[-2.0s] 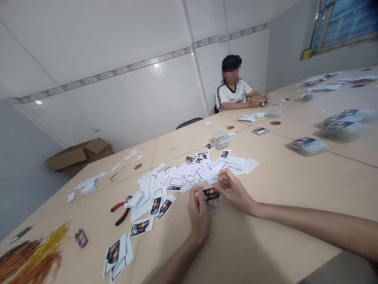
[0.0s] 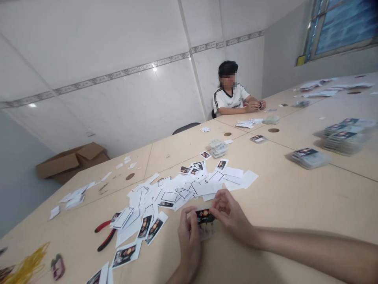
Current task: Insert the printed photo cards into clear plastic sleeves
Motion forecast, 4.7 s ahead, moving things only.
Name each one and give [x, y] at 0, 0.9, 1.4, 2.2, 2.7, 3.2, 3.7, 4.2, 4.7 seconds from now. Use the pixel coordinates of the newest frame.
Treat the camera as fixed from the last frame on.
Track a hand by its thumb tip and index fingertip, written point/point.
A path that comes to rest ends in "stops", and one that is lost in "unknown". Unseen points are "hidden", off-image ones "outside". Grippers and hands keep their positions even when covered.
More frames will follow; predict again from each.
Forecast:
clear plastic sleeve with photo card: [205, 222] [207, 223] [207, 223] [207, 223] [207, 223] [207, 223] [201, 217] [214, 207] [209, 206]
left hand: [196, 213]/[197, 211] [197, 210]/[198, 211] [197, 211]/[198, 212] [197, 210]/[199, 211] [198, 210]/[200, 213] [198, 209]/[200, 212] [188, 209]/[192, 208] [212, 215]/[198, 196] [211, 218]/[198, 199]
right hand: [212, 209]/[215, 200] [214, 209]/[218, 200] [214, 209]/[217, 200] [215, 210]/[216, 201] [214, 209]/[216, 201] [212, 208]/[216, 200] [210, 223]/[209, 209] [219, 191]/[218, 193] [213, 204]/[211, 197]

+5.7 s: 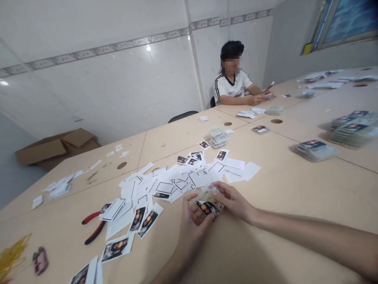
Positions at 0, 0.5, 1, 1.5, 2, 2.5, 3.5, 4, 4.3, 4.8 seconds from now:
left hand: [213, 213]/[198, 197] [213, 211]/[197, 193] [214, 212]/[199, 190] [214, 210]/[200, 193] [212, 209]/[201, 194] [213, 211]/[202, 200] [212, 211]/[198, 188] [210, 209]/[196, 189] [215, 211]/[197, 193] [214, 210]/[198, 197]
right hand: [213, 193]/[209, 191] [210, 206]/[205, 186] [211, 209]/[207, 181] [213, 210]/[205, 182] [216, 212]/[205, 183] [217, 213]/[204, 186] [216, 206]/[207, 193] [215, 217]/[204, 190] [217, 211]/[207, 187] [217, 207]/[207, 185]

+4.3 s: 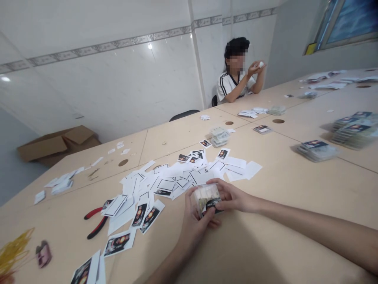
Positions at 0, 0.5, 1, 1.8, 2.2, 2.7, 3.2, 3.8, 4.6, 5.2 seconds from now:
left hand: [216, 207]/[199, 189] [215, 206]/[199, 194] [213, 203]/[198, 193] [208, 200]/[195, 193] [201, 198]/[195, 193] [214, 207]/[199, 190] [217, 210]/[201, 191] [218, 213]/[201, 191] [215, 209]/[199, 190] [212, 206]/[202, 190]
right hand: [218, 208]/[208, 184] [218, 203]/[209, 182] [218, 202]/[210, 183] [214, 209]/[208, 183] [215, 205]/[207, 182] [216, 202]/[207, 184] [216, 199]/[208, 185] [216, 195]/[215, 197] [215, 199]/[216, 203] [214, 206]/[210, 199]

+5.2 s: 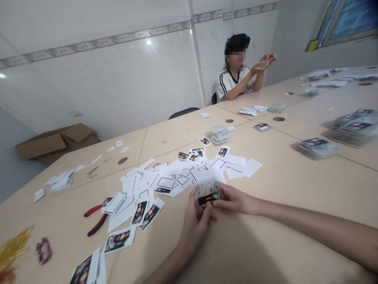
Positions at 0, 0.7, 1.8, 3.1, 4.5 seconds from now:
left hand: [211, 204]/[201, 188] [221, 225]/[203, 188] [213, 210]/[191, 184] [213, 205]/[197, 184] [216, 215]/[199, 187]
right hand: [214, 204]/[210, 197] [214, 213]/[211, 195] [215, 206]/[209, 197] [216, 198]/[214, 202] [211, 215]/[209, 196]

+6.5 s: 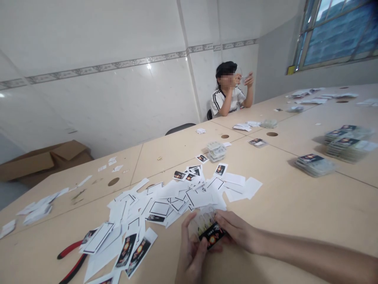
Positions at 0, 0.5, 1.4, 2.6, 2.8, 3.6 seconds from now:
clear plastic sleeve with photo card: [208, 227] [212, 227] [207, 228] [210, 231] [208, 230] [217, 233]
left hand: [208, 236]/[194, 213] [210, 238]/[196, 215] [213, 237]/[196, 226] [213, 238]/[206, 234] [214, 237]/[207, 226] [213, 237]/[215, 240]
right hand: [216, 216]/[215, 234] [211, 227]/[212, 228] [220, 233]/[217, 226] [218, 216]/[218, 228] [217, 231]/[212, 218] [218, 214]/[207, 205]

